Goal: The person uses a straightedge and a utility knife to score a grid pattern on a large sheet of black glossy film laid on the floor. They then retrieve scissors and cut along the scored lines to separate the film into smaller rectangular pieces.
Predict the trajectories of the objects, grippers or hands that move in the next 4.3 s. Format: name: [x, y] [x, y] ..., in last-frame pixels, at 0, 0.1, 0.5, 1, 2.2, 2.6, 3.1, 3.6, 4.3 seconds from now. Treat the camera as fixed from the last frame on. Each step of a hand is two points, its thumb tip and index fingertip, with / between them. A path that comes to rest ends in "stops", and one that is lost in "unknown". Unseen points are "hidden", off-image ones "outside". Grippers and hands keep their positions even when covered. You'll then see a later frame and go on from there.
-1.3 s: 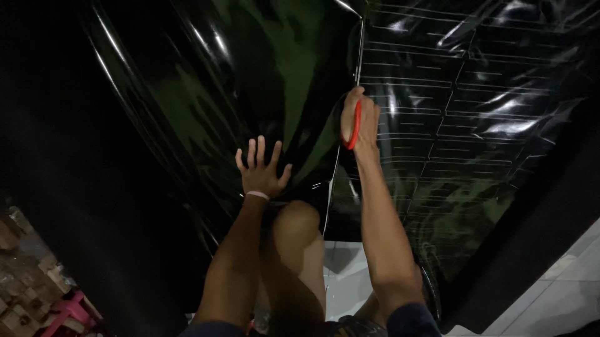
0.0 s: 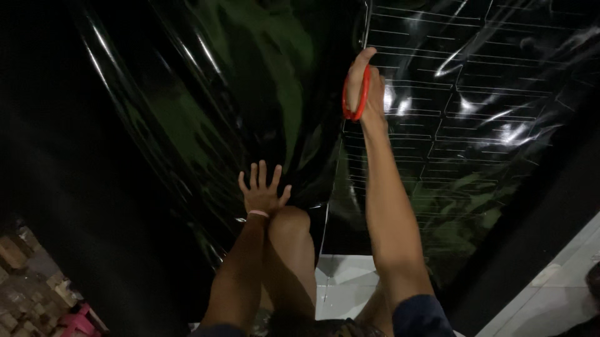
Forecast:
red-handled scissors: [362, 75] [363, 77] [367, 71] [372, 48] outside outside outside outside outside
left hand: [290, 186]/[280, 164] [288, 185]/[278, 164] [322, 120]/[316, 98] [321, 128]/[316, 107] stops
right hand: [371, 52]/[355, 93] [368, 45]/[355, 90] [375, 45]/[353, 87] [383, 29]/[358, 69] outside/[375, 18] outside outside outside outside

